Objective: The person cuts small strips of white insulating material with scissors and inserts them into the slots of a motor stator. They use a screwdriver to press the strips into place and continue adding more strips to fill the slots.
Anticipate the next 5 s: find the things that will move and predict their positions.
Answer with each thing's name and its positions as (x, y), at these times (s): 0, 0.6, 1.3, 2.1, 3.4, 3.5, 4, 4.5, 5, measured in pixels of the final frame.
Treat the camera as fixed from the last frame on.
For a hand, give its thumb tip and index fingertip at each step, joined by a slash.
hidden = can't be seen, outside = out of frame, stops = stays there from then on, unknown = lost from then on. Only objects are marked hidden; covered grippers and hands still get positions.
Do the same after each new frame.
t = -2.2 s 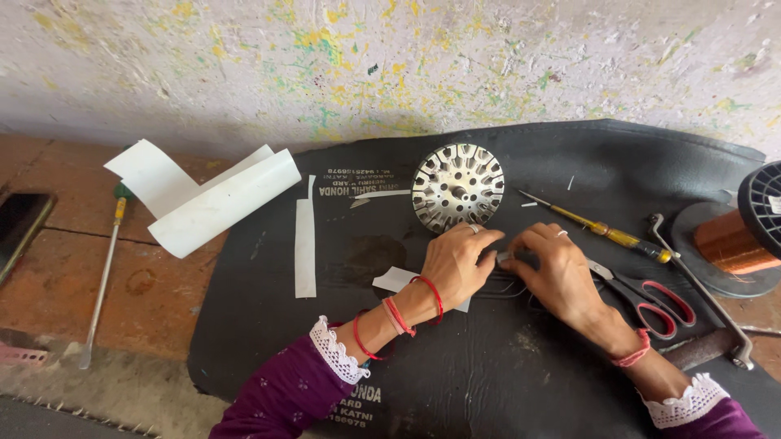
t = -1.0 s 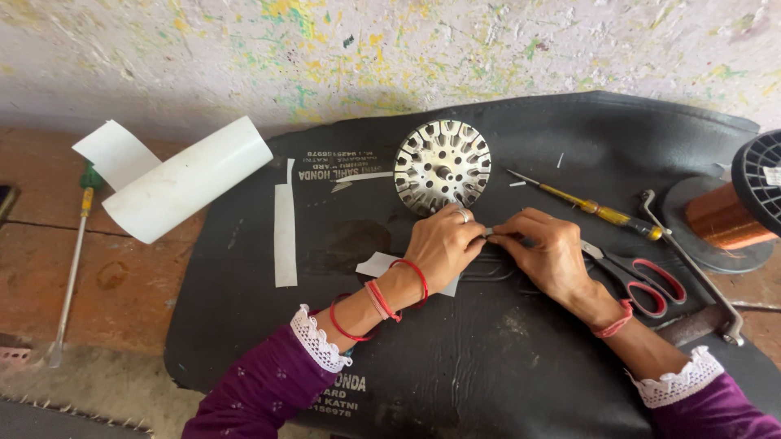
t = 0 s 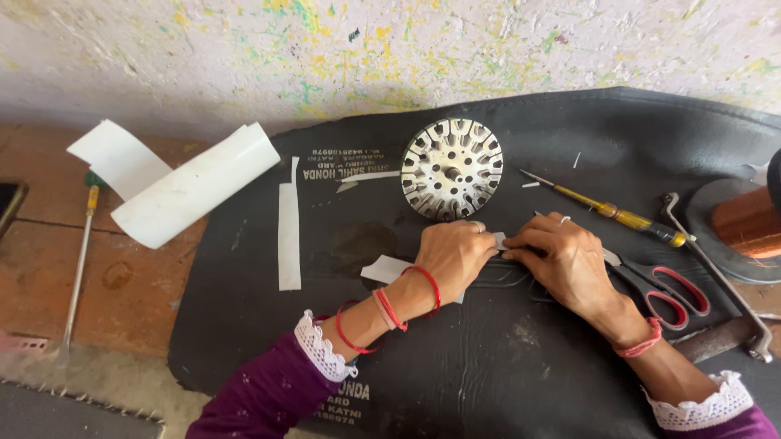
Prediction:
small white insulation paper piece: (500, 241) (497, 242) (511, 221) (508, 221) (514, 226) (515, 230) (515, 226) (508, 228) (506, 225)
left hand: (493, 250)/(492, 247) (494, 241)/(491, 245) (505, 240)/(508, 214) (502, 242)/(504, 216) (506, 240)/(510, 218) (507, 240)/(511, 225) (505, 237)/(509, 225) (500, 230)/(502, 222) (498, 232)/(498, 223)
right hand: (511, 254)/(512, 243) (506, 241)/(507, 238) (524, 228)/(530, 219) (517, 237)/(517, 214) (522, 236)/(523, 230) (522, 238)/(522, 234) (520, 236)/(521, 233) (515, 240)/(516, 223) (516, 239)/(511, 217)

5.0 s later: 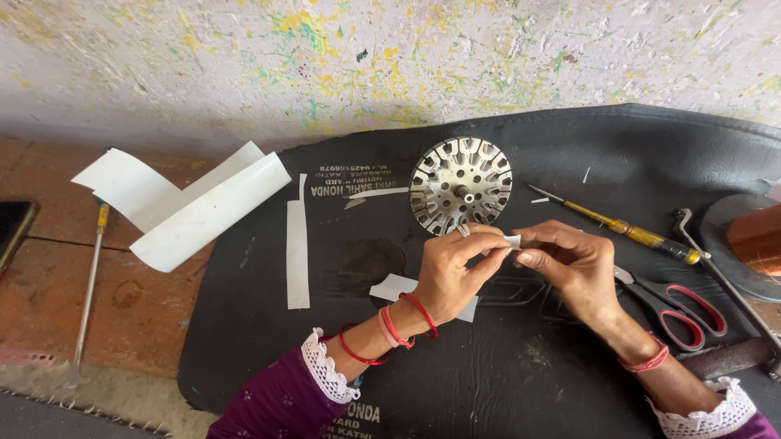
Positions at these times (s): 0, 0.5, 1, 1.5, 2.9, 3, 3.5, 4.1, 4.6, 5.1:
small white insulation paper piece: (512, 241) (516, 240) (517, 238) (510, 244) (549, 208) (551, 213) (542, 218) (559, 216) (561, 214) (559, 209)
left hand: (504, 249)/(504, 240) (509, 252)/(510, 240) (491, 232)/(497, 223) (502, 239)/(510, 233) (543, 205)/(545, 200) (545, 209)/(548, 198) (536, 206)/(543, 201) (551, 225)/(556, 210) (556, 221)/(554, 218) (553, 216)/(554, 206)
right hand: (523, 255)/(517, 233) (527, 248)/(523, 238) (521, 255)/(526, 229) (516, 256)/(517, 230) (544, 229)/(566, 204) (542, 229)/(559, 203) (540, 233)/(549, 205) (568, 220)/(569, 210) (569, 222)/(567, 219) (574, 212)/(560, 209)

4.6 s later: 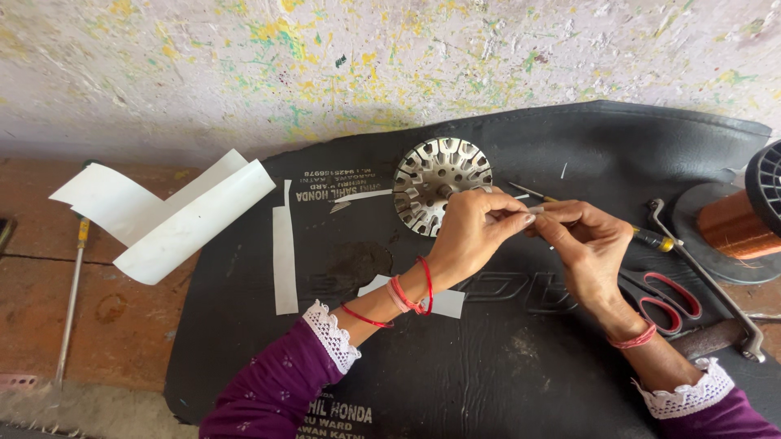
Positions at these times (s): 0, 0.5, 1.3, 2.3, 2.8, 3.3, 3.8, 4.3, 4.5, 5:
small white insulation paper piece: (535, 211) (532, 206) hidden (516, 225) (519, 226) (530, 209) (535, 205) (533, 210) (533, 211) (540, 214)
left hand: (529, 218)/(527, 215) (526, 214)/(527, 204) (491, 237)/(490, 238) (509, 217)/(517, 211) (512, 214)/(520, 207) (516, 206)/(529, 196) (530, 222)/(534, 210) (531, 223)/(533, 212) (531, 222)/(533, 213) (535, 224)/(536, 206)
right hand: (542, 219)/(540, 216) (547, 209)/(534, 206) (514, 241)/(512, 231) (532, 227)/(530, 215) (523, 242)/(522, 213) (538, 222)/(540, 211) (544, 220)/(546, 208) (543, 219)/(541, 209) (543, 220)/(541, 212) (551, 219)/(546, 216)

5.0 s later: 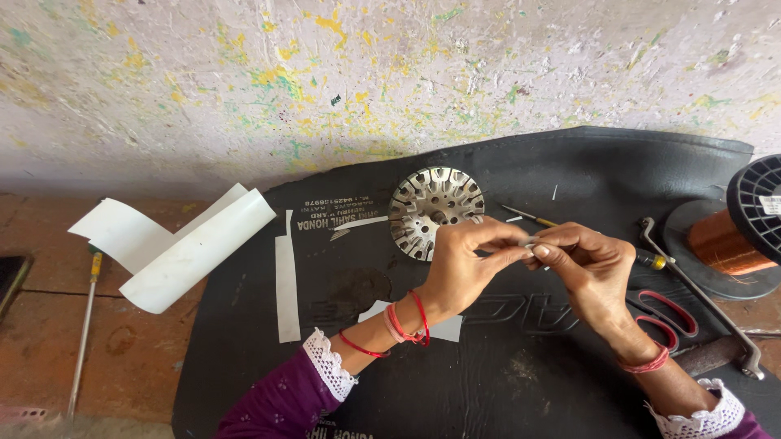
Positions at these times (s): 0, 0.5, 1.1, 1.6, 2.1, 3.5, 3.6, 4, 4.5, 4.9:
small white insulation paper piece: (530, 241) (526, 246) (522, 245) (518, 243) (477, 211) (472, 214) (475, 220) (488, 250) (498, 263) (494, 260)
scissors with red and black handles: (652, 312) (652, 312) (652, 312) (652, 312) (652, 312) (652, 312) (652, 312) (652, 312) (601, 296) (585, 300)
round slotted metal motor stator: (436, 212) (436, 212) (436, 212) (437, 223) (427, 232) (405, 228) stops
left hand: (525, 252)/(525, 234) (522, 252)/(523, 241) (452, 153)/(447, 144) (470, 189)/(474, 189) (456, 184)/(454, 190) (416, 162)/(390, 134) (437, 175)/(429, 159) (491, 252)/(498, 245) (493, 259)/(499, 256) (488, 260)/(494, 246)
right hand: (541, 246)/(537, 243) (536, 247)/(530, 243) (533, 244)/(532, 247) (525, 245)/(525, 245) (484, 212)/(486, 215) (486, 218)/(488, 214) (492, 225)/(493, 219) (506, 244)/(501, 234) (644, 335)/(649, 301) (627, 339)/(639, 309)

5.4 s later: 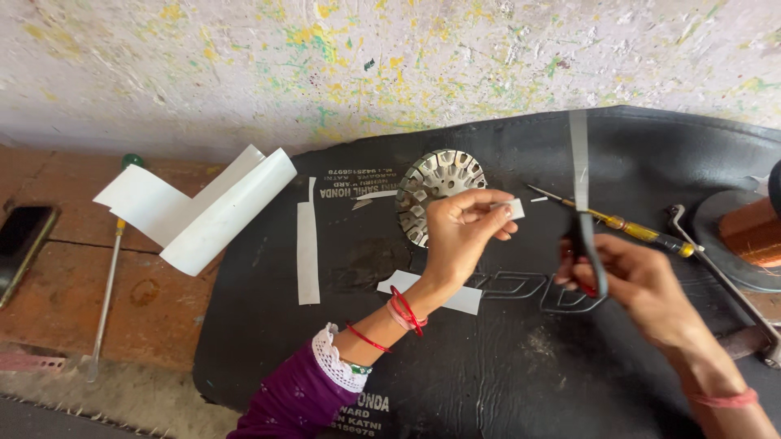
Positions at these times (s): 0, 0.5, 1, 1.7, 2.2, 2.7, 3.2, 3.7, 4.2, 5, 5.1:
small white insulation paper piece: (514, 210) (497, 190) (521, 210) (521, 215) (522, 213) (533, 232) (537, 245) (524, 227) (523, 215) stops
scissors with red and black handles: (583, 219) (532, 241) (540, 256) (540, 261) (540, 259) (544, 260) (539, 267) (567, 222) (544, 197) stops
left hand: (506, 209)/(511, 201) (485, 190)/(490, 181) (509, 210)/(514, 200) (511, 212)/(516, 206) (510, 210)/(515, 205) (523, 228)/(527, 225) (534, 241)/(541, 235) (512, 223)/(522, 215) (511, 215)/(508, 216) (514, 223)/(521, 211) (516, 222)/(520, 210)
right hand: (580, 269)/(566, 250) (525, 301)/(536, 256) (519, 313)/(547, 277) (519, 319)/(558, 303) (520, 309)/(555, 302) (517, 312)/(555, 292) (513, 315)/(545, 288) (588, 248)/(607, 214) (508, 228)/(522, 185) (525, 232)/(540, 192) (534, 228)/(538, 208)

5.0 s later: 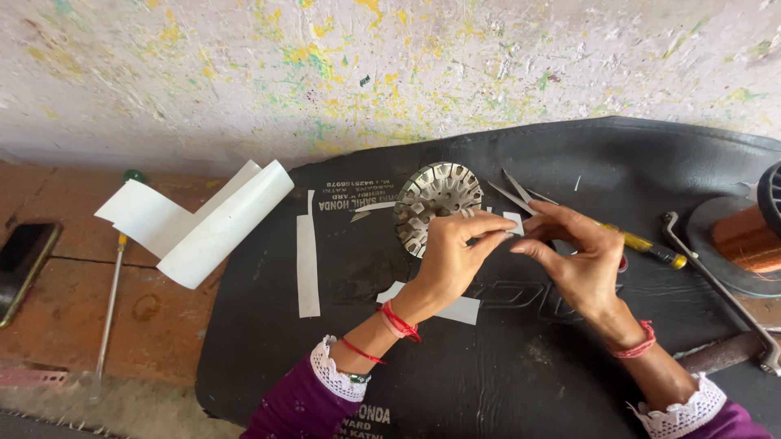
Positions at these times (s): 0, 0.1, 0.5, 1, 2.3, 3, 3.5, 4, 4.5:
small white insulation paper piece: (512, 223) (513, 222) (511, 223) (519, 225) (519, 233) (518, 237) (518, 232) (518, 233) (495, 195)
round slotted metal motor stator: (438, 210) (438, 210) (438, 210) (438, 210) (438, 210) (438, 210) (438, 210) (441, 210) (453, 219)
left hand: (506, 234)/(512, 222) (508, 233)/(512, 221) (509, 234)/(511, 225) (517, 244)/(516, 224) (515, 243)/(515, 227) (508, 241)/(512, 236) (505, 225)/(501, 205) (447, 132)/(461, 170) (485, 165)/(484, 184)
right hand: (517, 243)/(531, 203) (526, 238)/(529, 219) (524, 241)/(524, 224) (534, 235)/(535, 225) (533, 237)/(530, 229) (527, 249)/(526, 241) (533, 241)/(531, 237) (528, 240)/(529, 239) (508, 202)/(506, 199)

